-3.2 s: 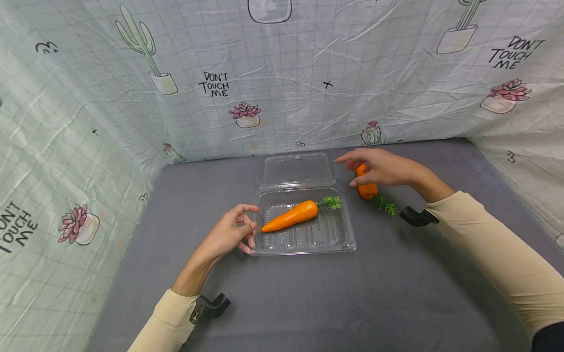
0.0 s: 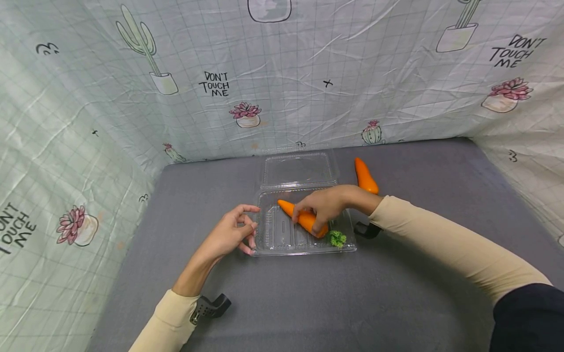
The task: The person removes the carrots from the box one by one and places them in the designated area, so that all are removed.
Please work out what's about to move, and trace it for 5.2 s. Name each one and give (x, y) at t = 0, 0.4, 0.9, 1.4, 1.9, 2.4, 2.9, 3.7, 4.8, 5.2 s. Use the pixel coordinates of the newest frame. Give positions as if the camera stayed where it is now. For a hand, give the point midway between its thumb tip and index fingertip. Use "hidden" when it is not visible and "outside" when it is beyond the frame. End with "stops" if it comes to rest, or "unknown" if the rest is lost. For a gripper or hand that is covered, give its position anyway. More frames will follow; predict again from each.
orange carrot with green leaves: (308, 222) (308, 220) (310, 214) (315, 209) (320, 201) (332, 190) (345, 186) (368, 176) (394, 171) (393, 174)
right hand: (302, 229) (301, 227) (306, 220) (309, 215) (316, 207) (329, 195) (341, 190) (367, 176) (389, 170) (389, 174)

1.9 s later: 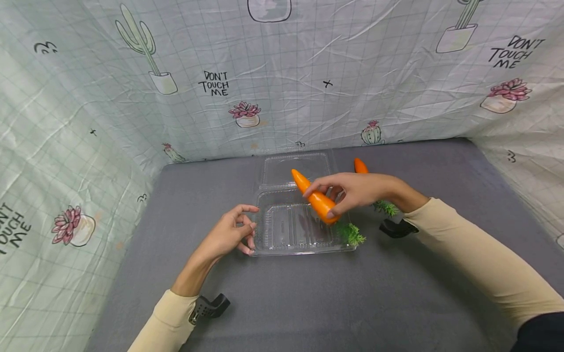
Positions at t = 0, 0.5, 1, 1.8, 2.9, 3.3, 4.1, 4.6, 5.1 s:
orange carrot with green leaves: (320, 201) (332, 190) (345, 186) (368, 176) (394, 171) (393, 174) (392, 180) stops
right hand: (315, 207) (329, 195) (341, 190) (367, 176) (389, 170) (388, 174) (386, 179) stops

